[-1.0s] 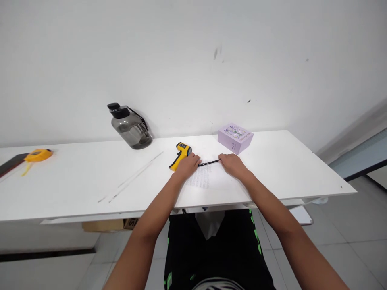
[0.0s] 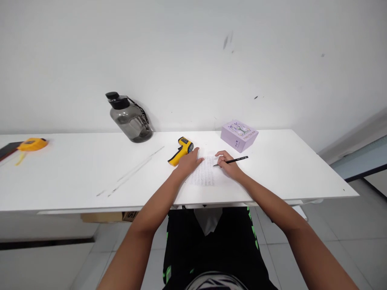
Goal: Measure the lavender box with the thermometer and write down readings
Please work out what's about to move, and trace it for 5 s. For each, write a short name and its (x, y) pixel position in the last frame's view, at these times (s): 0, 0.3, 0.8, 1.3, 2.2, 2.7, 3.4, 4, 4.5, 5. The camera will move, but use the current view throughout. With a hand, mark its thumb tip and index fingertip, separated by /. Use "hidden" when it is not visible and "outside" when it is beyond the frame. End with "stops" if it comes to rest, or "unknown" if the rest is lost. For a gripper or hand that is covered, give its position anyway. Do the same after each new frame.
right hand: (217, 160)/(215, 157) (213, 159)/(215, 168) (214, 160)/(216, 168) (214, 161)/(215, 169) (214, 161)/(216, 170) (214, 159)/(216, 168) (214, 159)/(217, 168) (214, 159)/(219, 168) (213, 161)/(217, 170) (217, 153)/(214, 158)

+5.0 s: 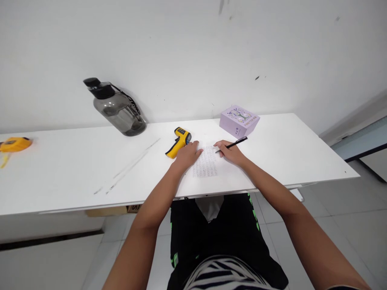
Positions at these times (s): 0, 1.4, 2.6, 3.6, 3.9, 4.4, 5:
yellow infrared thermometer: (180, 140) (180, 140) (181, 139) (192, 137) (196, 137) (200, 140) (199, 141)
black pen: (232, 145) (213, 151) stops
lavender box: (239, 122) (239, 122) (243, 117) (227, 121) (227, 121) (223, 123) (222, 124)
left hand: (201, 150)/(199, 146) (194, 139)/(195, 140) (188, 146)/(179, 143) (195, 132)/(200, 133) (196, 135)/(204, 134) (200, 138)/(209, 137) (201, 138)/(210, 136)
right hand: (216, 143)/(214, 148) (238, 130)/(247, 123) (246, 124)/(254, 123) (234, 128)/(229, 127) (233, 130)/(229, 127) (232, 131)/(225, 128) (232, 131)/(226, 128)

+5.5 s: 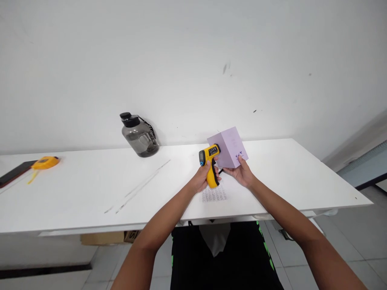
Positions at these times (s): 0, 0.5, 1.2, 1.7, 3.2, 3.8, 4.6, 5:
yellow infrared thermometer: (210, 163) (210, 163) (210, 162) (209, 162) (208, 166) (210, 165) (197, 148) (191, 154)
lavender box: (228, 148) (228, 148) (228, 148) (230, 147) (229, 145) (231, 145) (224, 147) (240, 139)
left hand: (209, 160)/(217, 160) (210, 160)/(218, 160) (210, 160)/(218, 161) (212, 161)/(221, 161) (218, 170)/(226, 166) (220, 170)/(226, 165) (205, 154)/(199, 150) (196, 162)/(190, 156)
right hand: (236, 154)/(231, 152) (236, 154)/(231, 152) (237, 154)/(229, 153) (239, 154)/(229, 151) (240, 151)/(231, 154) (241, 150)/(230, 153) (238, 150)/(223, 153) (247, 147)/(245, 144)

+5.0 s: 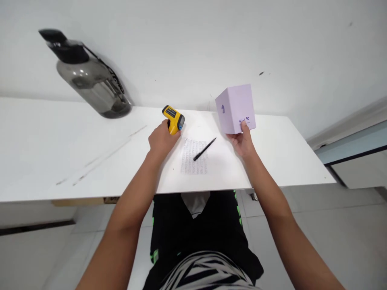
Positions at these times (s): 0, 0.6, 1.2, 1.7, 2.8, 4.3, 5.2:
yellow infrared thermometer: (173, 121) (174, 127) (173, 127) stops
black pen: (204, 149) (204, 149) (204, 149) (206, 141) (223, 152) (220, 147) (220, 147)
lavender box: (236, 109) (233, 121) stops
left hand: (179, 131)/(171, 123) (181, 134)/(171, 129) (180, 132)/(170, 124) (199, 144)/(200, 141) (193, 142)/(194, 140) stops
right hand: (243, 120)/(239, 117) (226, 133)/(245, 118) (216, 140)/(213, 130) (214, 142)/(211, 144) (201, 150)/(206, 153) (203, 148)/(211, 155) (204, 147)/(209, 155)

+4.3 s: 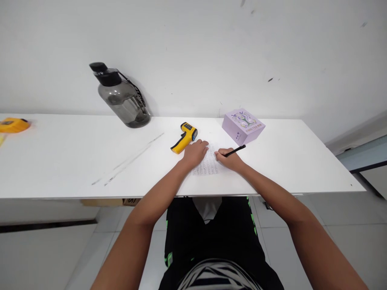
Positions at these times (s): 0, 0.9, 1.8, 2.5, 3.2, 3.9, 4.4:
black pen: (232, 151) (232, 151) (231, 149) (234, 156) (239, 148) (241, 150) (231, 156)
left hand: (206, 147)/(206, 145) (206, 147)/(206, 145) (206, 148)/(207, 145) (206, 147)/(207, 145) (209, 151)/(211, 142) (207, 142)/(207, 137) (193, 142)/(182, 134)
right hand: (215, 153)/(223, 159) (216, 152)/(221, 160) (216, 152)/(222, 159) (216, 148)/(217, 155) (225, 144)/(219, 153) (224, 144)/(223, 145) (226, 146)/(224, 142)

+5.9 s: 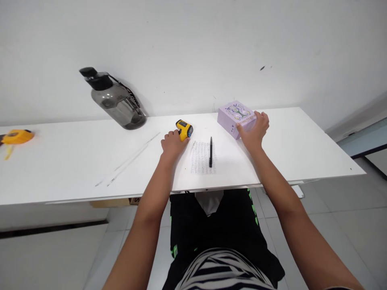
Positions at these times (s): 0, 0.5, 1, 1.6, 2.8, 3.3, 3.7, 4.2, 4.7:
yellow infrared thermometer: (183, 131) (183, 131) (183, 131) (182, 123) (203, 131) (203, 130) (201, 131) stops
lavender box: (236, 119) (238, 120) (236, 119) (241, 115) (229, 112) (227, 113) (224, 116) stops
left hand: (188, 138)/(181, 134) (188, 138)/(180, 134) (189, 138)/(180, 134) (185, 122)/(188, 124) (204, 135)/(209, 129) (202, 135)/(209, 131) (202, 133)/(208, 128) (200, 134)/(207, 131) (198, 134)/(206, 131)
right hand: (237, 124)/(253, 112) (234, 128)/(264, 111) (232, 132)/(254, 112) (251, 118)/(260, 114) (244, 119)/(226, 122) (237, 122)/(227, 122) (234, 123)/(222, 126) stops

